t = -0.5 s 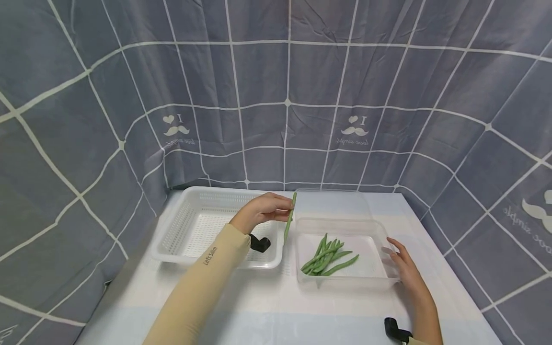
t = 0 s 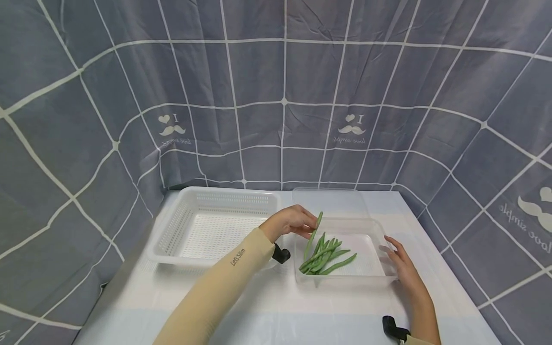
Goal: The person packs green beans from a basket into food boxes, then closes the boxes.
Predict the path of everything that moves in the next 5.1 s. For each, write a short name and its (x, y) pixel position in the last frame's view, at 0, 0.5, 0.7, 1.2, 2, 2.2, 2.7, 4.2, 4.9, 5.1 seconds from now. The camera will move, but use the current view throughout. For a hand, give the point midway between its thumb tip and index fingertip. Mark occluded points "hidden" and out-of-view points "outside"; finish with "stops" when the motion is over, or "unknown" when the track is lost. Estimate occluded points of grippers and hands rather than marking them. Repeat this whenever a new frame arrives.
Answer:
green bean: (313, 235) (316, 245) (317, 248) (316, 252) hidden hidden hidden hidden hidden hidden
translucent plastic box lid: (329, 204) (329, 204) (329, 204) (329, 204) (329, 204) (329, 204) (329, 204) (334, 204) (335, 192) (341, 182)
left hand: (315, 226) (316, 238) (316, 241) (314, 243) (316, 240) (319, 231) (304, 198) (297, 193) (293, 186) (296, 177)
right hand: (384, 244) (385, 244) (385, 244) (385, 243) (385, 243) (385, 243) (390, 236) (375, 204) (378, 196) (382, 189)

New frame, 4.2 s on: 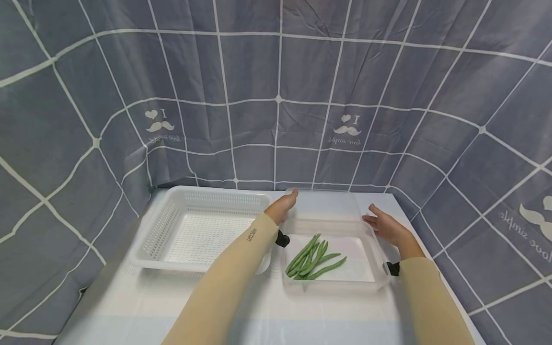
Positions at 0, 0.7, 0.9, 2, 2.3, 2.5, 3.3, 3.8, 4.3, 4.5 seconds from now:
translucent plastic box lid: (328, 206) (329, 194) (335, 184) (344, 223) (345, 224) (343, 228) (337, 249) stops
left hand: (290, 195) (286, 187) (289, 178) (289, 194) (302, 213) (301, 221) (295, 244) stops
right hand: (369, 206) (372, 199) (377, 192) (396, 218) (387, 219) (382, 226) (367, 243) (363, 244) (365, 239) (365, 239)

